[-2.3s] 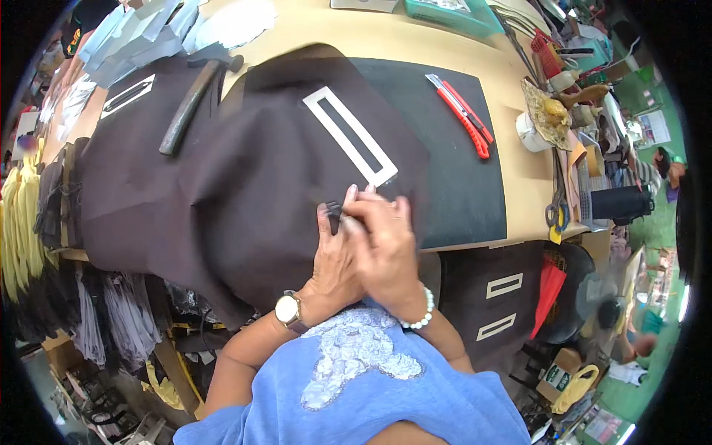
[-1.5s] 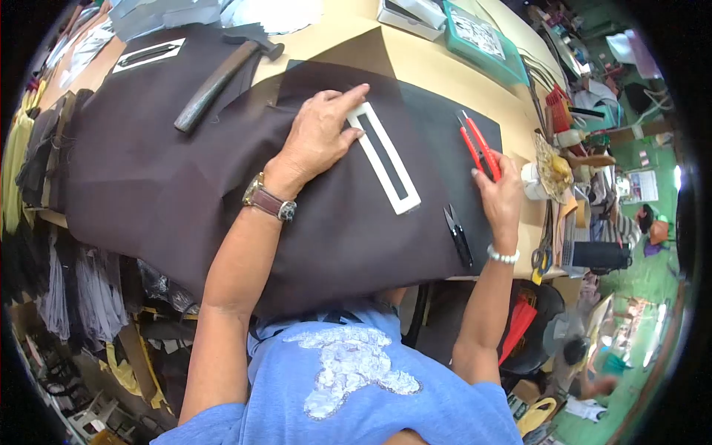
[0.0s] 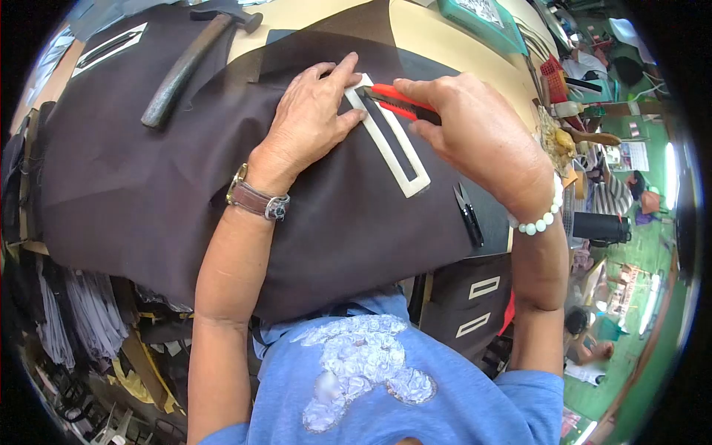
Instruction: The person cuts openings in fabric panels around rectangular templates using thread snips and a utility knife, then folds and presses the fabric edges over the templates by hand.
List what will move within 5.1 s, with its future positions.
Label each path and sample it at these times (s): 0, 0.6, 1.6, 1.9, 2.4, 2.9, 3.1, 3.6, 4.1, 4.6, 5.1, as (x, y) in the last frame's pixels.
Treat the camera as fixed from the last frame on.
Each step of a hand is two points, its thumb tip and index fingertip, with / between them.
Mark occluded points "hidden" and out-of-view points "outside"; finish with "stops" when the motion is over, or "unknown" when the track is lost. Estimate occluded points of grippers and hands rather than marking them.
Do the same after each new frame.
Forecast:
dark brown fabric panel with rectangular template: (328, 189) (331, 188) (346, 162) (311, 195) (315, 224) (326, 232) (329, 233) (340, 232) (344, 234) (348, 238) (354, 248)
red utility knife: (407, 103) (428, 159) (487, 154) stops
black thread snips: (468, 216) (468, 216) (468, 216) (467, 203) (410, 181) (412, 198) (409, 198) (412, 213) (408, 197) (408, 196) (421, 213)
left hand: (359, 110)/(352, 54) (361, 110)/(353, 56) (266, 35)/(253, 41) (299, 103)/(275, 106) (345, 128)/(334, 134) (370, 148)/(356, 130) (370, 145)/(361, 137) (376, 145)/(373, 141) (383, 154)/(379, 149) (390, 157)/(379, 146) (394, 168)/(392, 158)
right hand: (426, 119)/(406, 84) (448, 186)/(433, 140) (488, 183)/(510, 163) (463, 215)/(469, 205) (415, 177)/(395, 162) (420, 186)/(401, 174) (417, 182)/(402, 181) (417, 200)/(416, 205) (415, 185)/(415, 192) (411, 188)/(412, 193) (422, 189)/(417, 190)

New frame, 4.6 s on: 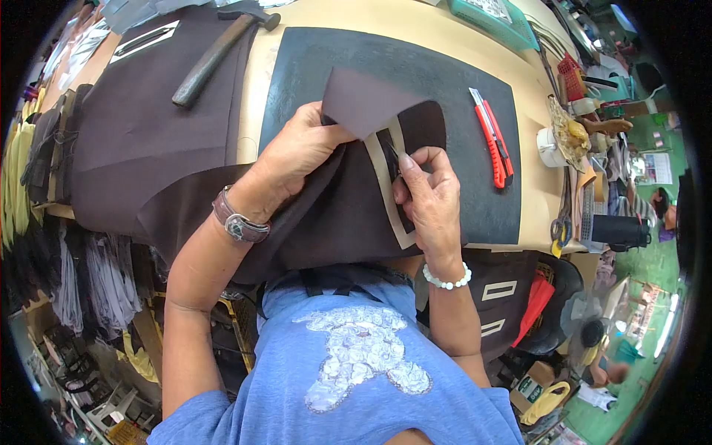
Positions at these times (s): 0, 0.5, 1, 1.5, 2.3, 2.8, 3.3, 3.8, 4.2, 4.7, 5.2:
dark brown fabric panel with rectangular template: (339, 200) (343, 208) (350, 213) (364, 227) (370, 229) (375, 228) (374, 226) (371, 223) (364, 218) (362, 222) (343, 200)
black thread snips: (398, 164) (410, 178) (404, 172) (407, 193) (412, 194) (412, 193) (411, 190) (409, 186) (421, 225) (412, 220) (404, 214)
left hand: (376, 123)/(372, 119) (378, 130)/(381, 126) (379, 139)/(382, 133) (381, 154)/(387, 147) (382, 161)/(377, 145) (380, 155)/(387, 152) (379, 155)/(385, 150) (375, 157)/(371, 142) (391, 160)/(399, 160) (406, 192)/(418, 181) (376, 148)/(387, 128)
right hand: (402, 157)/(407, 164) (411, 156)/(411, 161) (407, 168)/(413, 172) (421, 187)/(418, 190) (425, 187)/(420, 192) (422, 186)/(417, 191) (423, 188)/(420, 190) (417, 187)/(414, 188) (424, 222)/(428, 186) (420, 199)/(422, 179) (428, 207)/(426, 186)

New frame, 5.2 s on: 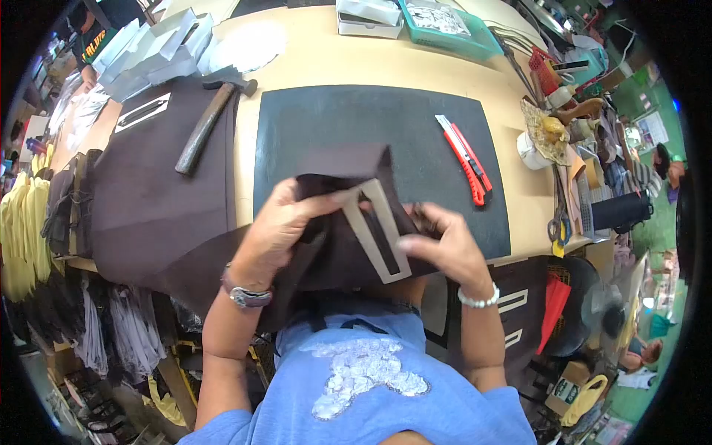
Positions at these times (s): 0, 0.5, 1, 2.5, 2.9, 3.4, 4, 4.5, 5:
dark brown fabric panel with rectangular template: (323, 245) (276, 286) (128, 242) (297, 211) (297, 210) (306, 210) (312, 203) (314, 205) (304, 200)
black thread snips: (373, 249) (363, 244) (435, 215) (413, 233) (409, 232) (404, 247) (407, 242) (448, 177) (434, 178)
left hand: (339, 199)/(349, 178) (311, 242)/(343, 168) (32, 155)/(26, 151) (373, 207)/(379, 198) (372, 205)/(380, 201) (376, 214)/(385, 212) (381, 215)/(385, 204) (379, 210)/(382, 195) (374, 206)/(381, 192)
right hand: (400, 239)/(400, 219) (362, 256)/(364, 239) (418, 211)/(425, 203) (411, 221)/(413, 215) (406, 223)/(410, 217) (412, 239)/(412, 235) (413, 232)/(419, 231) (442, 182)/(449, 174) (404, 226)/(398, 206)

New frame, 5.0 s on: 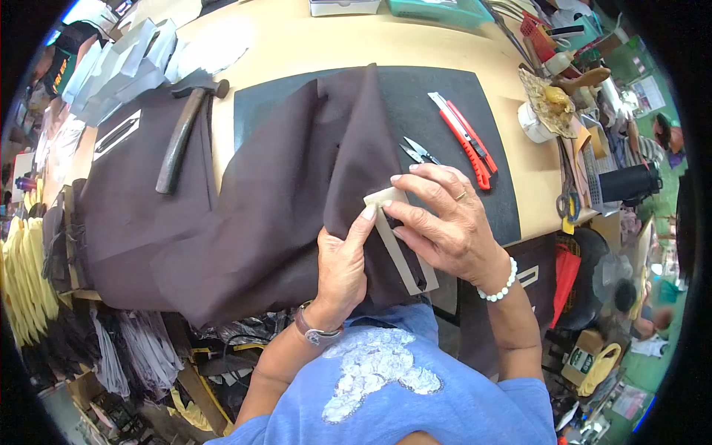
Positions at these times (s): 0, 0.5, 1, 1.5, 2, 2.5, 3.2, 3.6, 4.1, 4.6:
dark brown fabric panel with rectangular template: (289, 211) (284, 214) (283, 213) (322, 245) (305, 243) (311, 236) (299, 228) (295, 234) (271, 212) (265, 212)
left hand: (368, 208)/(375, 190) (370, 211)/(377, 193) (363, 190)/(369, 173) (305, 194)/(293, 155) (379, 223)/(380, 215) (365, 221)/(369, 213) (344, 209)/(338, 180) (340, 214)/(338, 177) (347, 266)/(355, 246) (382, 290)/(377, 262)
right hand: (404, 227)/(395, 207) (378, 197)/(383, 186) (408, 243)/(414, 208) (410, 249)/(427, 220) (410, 250)/(423, 227) (424, 252)/(436, 228) (389, 216)/(406, 165) (354, 198)/(371, 142) (319, 136)/(332, 105) (359, 57)/(377, 63)

